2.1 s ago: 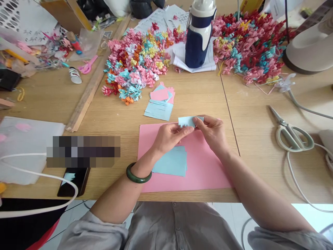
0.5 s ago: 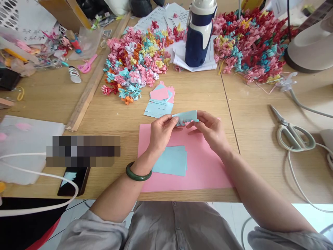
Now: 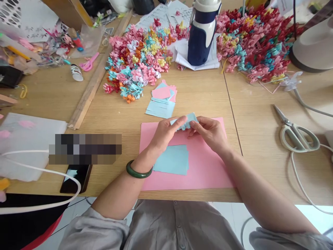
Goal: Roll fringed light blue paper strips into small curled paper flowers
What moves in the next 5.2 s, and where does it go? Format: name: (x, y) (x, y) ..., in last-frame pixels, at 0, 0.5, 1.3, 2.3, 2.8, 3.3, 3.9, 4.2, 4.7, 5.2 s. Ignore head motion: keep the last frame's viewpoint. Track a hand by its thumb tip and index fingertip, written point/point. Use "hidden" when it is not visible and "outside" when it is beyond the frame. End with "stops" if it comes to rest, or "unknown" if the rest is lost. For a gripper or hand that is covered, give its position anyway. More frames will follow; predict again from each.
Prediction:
fringed light blue paper strip: (186, 121) (185, 122) (182, 119) (185, 122) (188, 123) (186, 129) (184, 132) (185, 133) (186, 130) (188, 131)
left hand: (187, 117)/(188, 127) (186, 117)/(186, 123) (183, 116)/(185, 121) (185, 118)/(184, 126) (189, 121)/(189, 124) (189, 123)/(190, 125) (187, 122)/(190, 125) (187, 120)/(190, 123) (187, 121)/(190, 121) (189, 122)/(190, 125)

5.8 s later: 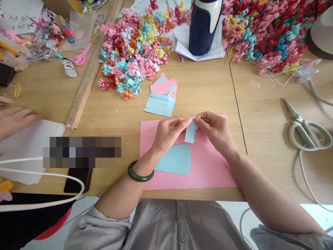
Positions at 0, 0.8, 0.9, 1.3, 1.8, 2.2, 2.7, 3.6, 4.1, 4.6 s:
right hand: (194, 118)/(195, 124) (194, 121)/(193, 122) (194, 121)/(193, 122) (193, 121)/(194, 123) (192, 123)/(194, 126) (193, 122)/(191, 121) (196, 122)/(187, 123) (196, 122)/(187, 123) (196, 123)/(188, 125) (192, 122)/(193, 126)

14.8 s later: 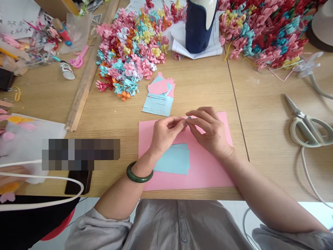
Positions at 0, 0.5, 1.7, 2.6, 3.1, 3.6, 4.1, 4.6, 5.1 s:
left hand: (188, 120)/(188, 124) (189, 123)/(190, 124) (186, 126)/(187, 127) (189, 123)/(189, 127) (189, 120)/(190, 126) (188, 121)/(190, 122) (184, 115)/(182, 123) (190, 117)/(187, 128) (192, 124)/(192, 111)
right hand: (191, 122)/(187, 125) (192, 120)/(190, 122) (191, 124)/(187, 125) (191, 123)/(192, 124) (191, 122)/(188, 126) (187, 121)/(191, 121) (198, 111)/(191, 118) (192, 123)/(189, 120) (189, 124)/(191, 108)

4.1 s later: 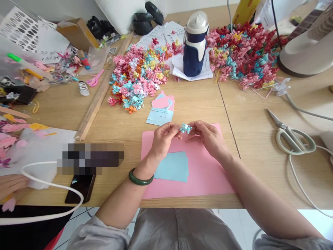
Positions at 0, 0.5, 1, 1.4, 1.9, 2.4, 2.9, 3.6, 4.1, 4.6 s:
left hand: (182, 126)/(180, 132) (187, 127)/(184, 137) (189, 133)/(189, 122) (186, 128)/(185, 122) (188, 132)/(189, 129) (189, 136)/(189, 123) (175, 122)/(176, 116) (171, 122)/(173, 120) (181, 130)/(186, 128) (181, 129)/(185, 116)
right hand: (193, 122)/(188, 128) (189, 132)/(187, 129) (186, 133)/(188, 120) (187, 127)/(188, 133) (186, 132)/(190, 138) (187, 130)/(190, 136) (190, 127)/(194, 134) (191, 128)/(196, 133) (193, 132)/(196, 133) (194, 131)/(197, 134)

